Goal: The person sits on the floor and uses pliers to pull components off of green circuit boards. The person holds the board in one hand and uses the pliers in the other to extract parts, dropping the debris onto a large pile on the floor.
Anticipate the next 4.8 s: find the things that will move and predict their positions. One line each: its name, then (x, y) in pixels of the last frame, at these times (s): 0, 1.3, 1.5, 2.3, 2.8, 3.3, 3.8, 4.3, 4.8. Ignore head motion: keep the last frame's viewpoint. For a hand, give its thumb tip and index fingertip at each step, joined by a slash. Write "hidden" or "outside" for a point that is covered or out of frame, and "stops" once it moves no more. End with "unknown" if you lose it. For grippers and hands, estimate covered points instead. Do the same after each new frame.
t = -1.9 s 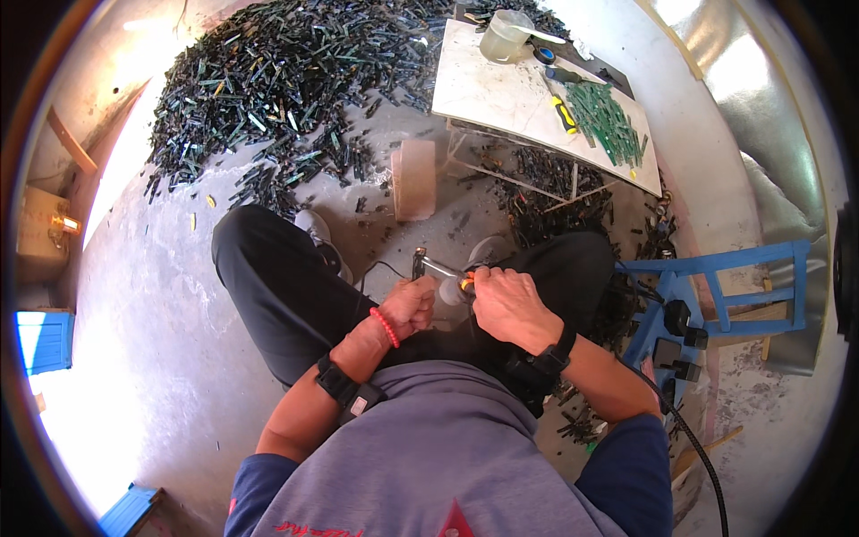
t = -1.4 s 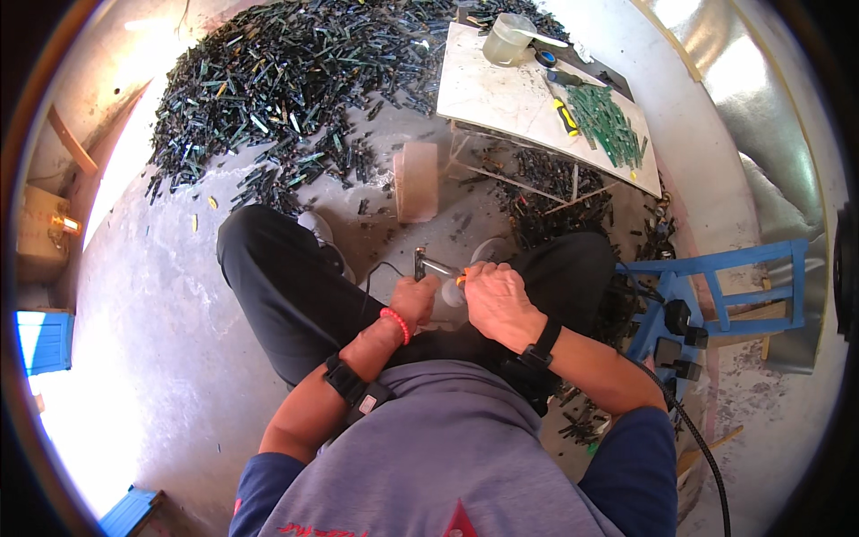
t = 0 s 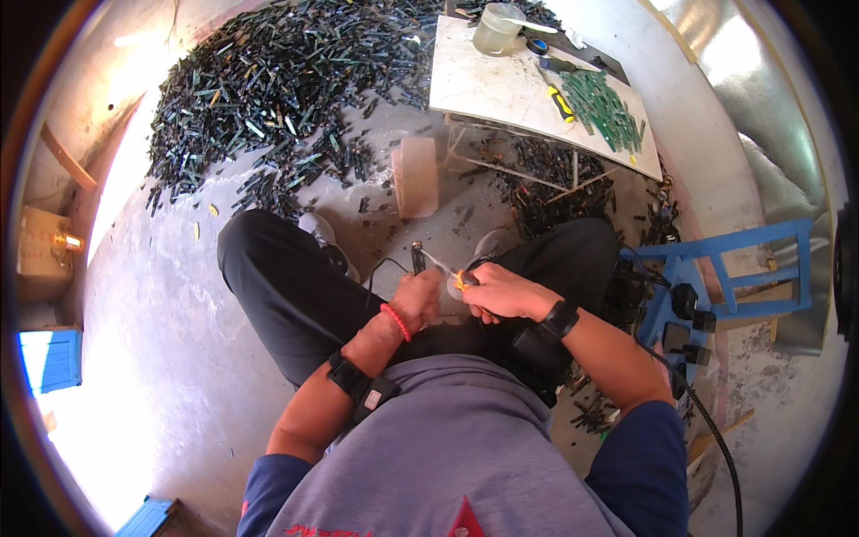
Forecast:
right hand: (467, 297)/(472, 307) (484, 287)/(486, 271) (470, 292)/(476, 276) (477, 293)/(481, 288) (470, 293)/(479, 292) (470, 296)/(472, 290) (463, 290)/(469, 287) (458, 287)/(469, 285) (459, 301)/(465, 314)

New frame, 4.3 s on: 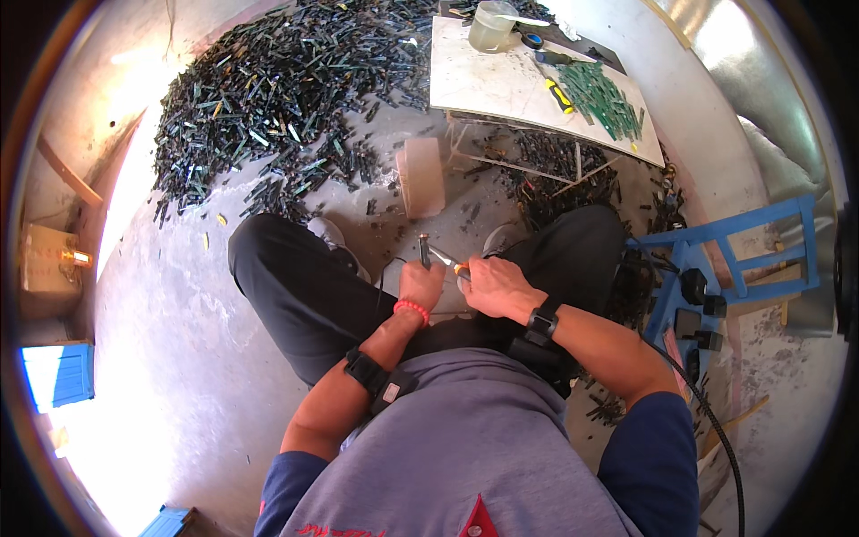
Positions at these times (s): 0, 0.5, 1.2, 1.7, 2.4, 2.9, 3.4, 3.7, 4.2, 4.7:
needle-nose pliers with orange and black handles: (458, 267) (466, 276) (483, 274) (484, 267) (475, 263) (476, 262) (471, 275) (464, 276) (459, 272) (457, 272)
right hand: (468, 282)/(479, 279) (469, 294)/(476, 308) (497, 299)/(481, 297) (500, 292)/(501, 284) (498, 281)/(502, 265) (498, 276)/(502, 259) (483, 296)/(483, 299) (476, 298)/(482, 291) (469, 295)/(480, 290) (466, 296)/(477, 290)

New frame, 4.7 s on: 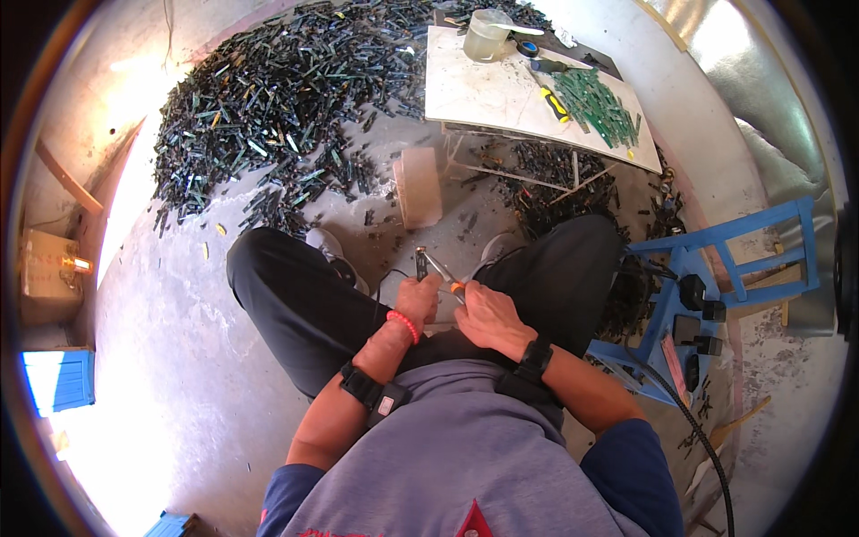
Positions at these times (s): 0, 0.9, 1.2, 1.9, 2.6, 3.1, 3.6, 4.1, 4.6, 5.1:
needle-nose pliers with orange and black handles: (454, 283) (449, 282) (450, 283) (454, 281) (469, 264) (447, 283) (443, 279) (447, 282) (447, 282) (484, 222)
narrow dark circuit board with components: (421, 266) (420, 264) (422, 266) (420, 268) (409, 270) (410, 269) (411, 266) (415, 266) (414, 266) (401, 269)
right hand: (462, 307)/(474, 301) (459, 304)/(468, 300) (458, 305)/(469, 303) (465, 299)/(471, 290) (478, 278)/(481, 270) (461, 301)/(464, 288) (456, 300)/(461, 290) (457, 301)/(464, 293) (459, 299)/(463, 288) (492, 238)/(494, 228)

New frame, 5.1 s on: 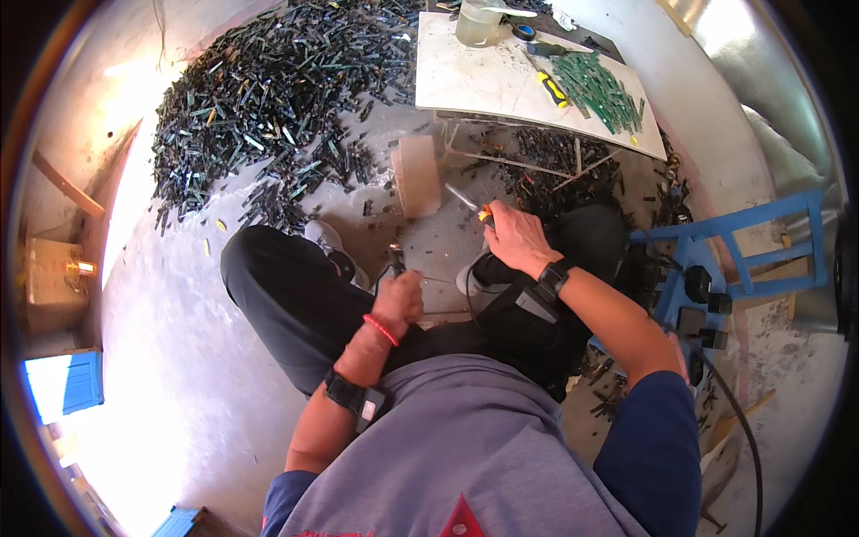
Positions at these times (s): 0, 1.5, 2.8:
needle-nose pliers with orange and black handles: (482, 212) (441, 269) (441, 274)
right hand: (490, 228)/(493, 219) (453, 283)/(461, 276) (452, 293)/(463, 286)

